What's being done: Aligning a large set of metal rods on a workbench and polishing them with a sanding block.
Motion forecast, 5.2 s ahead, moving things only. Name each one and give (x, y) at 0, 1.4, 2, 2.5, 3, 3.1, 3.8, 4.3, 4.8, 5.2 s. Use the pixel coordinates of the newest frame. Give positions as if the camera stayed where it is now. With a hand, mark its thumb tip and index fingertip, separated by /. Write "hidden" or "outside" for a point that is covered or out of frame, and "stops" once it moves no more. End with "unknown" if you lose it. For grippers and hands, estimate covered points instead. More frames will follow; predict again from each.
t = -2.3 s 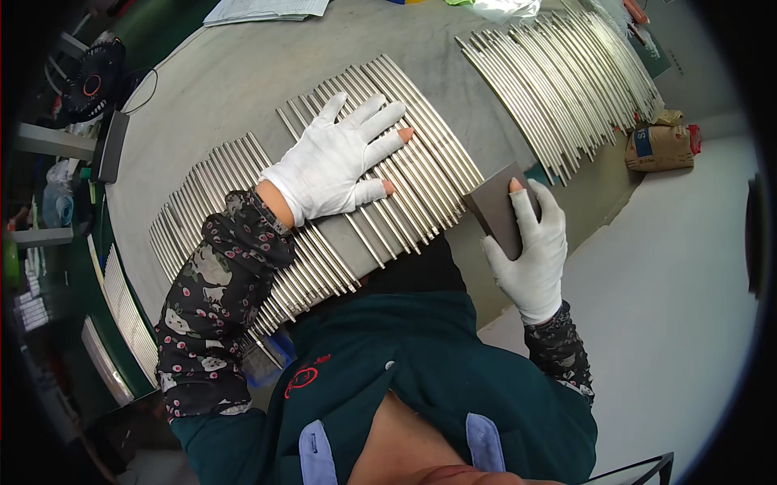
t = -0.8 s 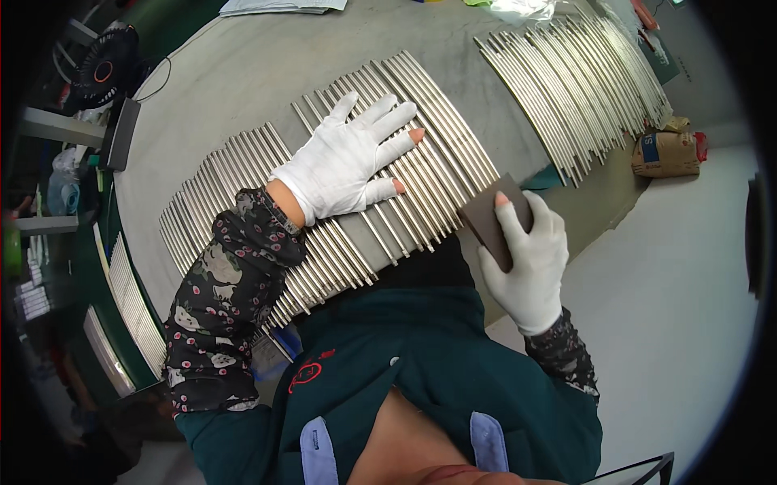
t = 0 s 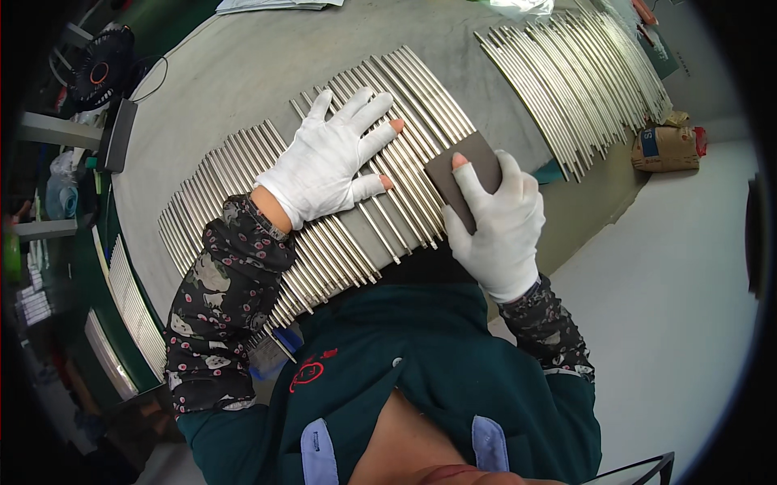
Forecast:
dark gray sanding block: (464, 179) (503, 225) (498, 222) (509, 220) (487, 227) (477, 223) (547, 211) (543, 210) (514, 159) (528, 193)
bunch of shiny metal rods: (397, 155) (400, 157) (400, 158) (401, 158) (402, 158) (402, 158) (409, 150) (418, 145) (414, 142) (412, 144)
left hand: (394, 186)/(396, 119) (384, 193)/(401, 130) (391, 189)/(403, 130) (391, 210)/(402, 139) unknown
right hand: (459, 212)/(462, 158) (491, 257)/(501, 210) (493, 255)/(496, 207) (503, 252)/(512, 199) (478, 260)/(486, 210) (469, 258)/(475, 207) (530, 240)/(553, 191) (528, 236)/(548, 194) (505, 190)/(517, 146) (517, 224)/(528, 177)

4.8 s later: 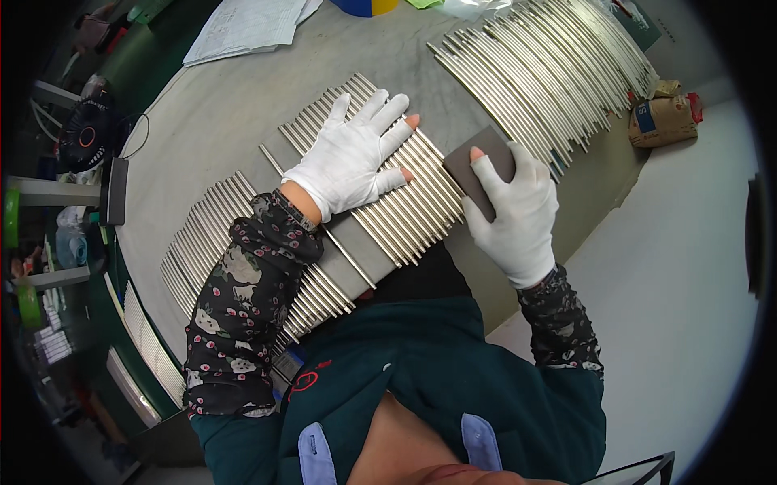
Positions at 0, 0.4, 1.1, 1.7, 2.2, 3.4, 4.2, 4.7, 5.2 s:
dark gray sanding block: (481, 171) (500, 205) (499, 204) (481, 175) (494, 185) (503, 209) (503, 210) (479, 190) (515, 223)
right hand: (477, 204)/(481, 158) (493, 237)/(496, 189) (494, 230)/(493, 185) (479, 203)/(478, 160) (490, 210)/(488, 167) (500, 240)/(500, 194) (496, 243)/(503, 197) (474, 220)/(476, 173) (512, 255)/(515, 210)

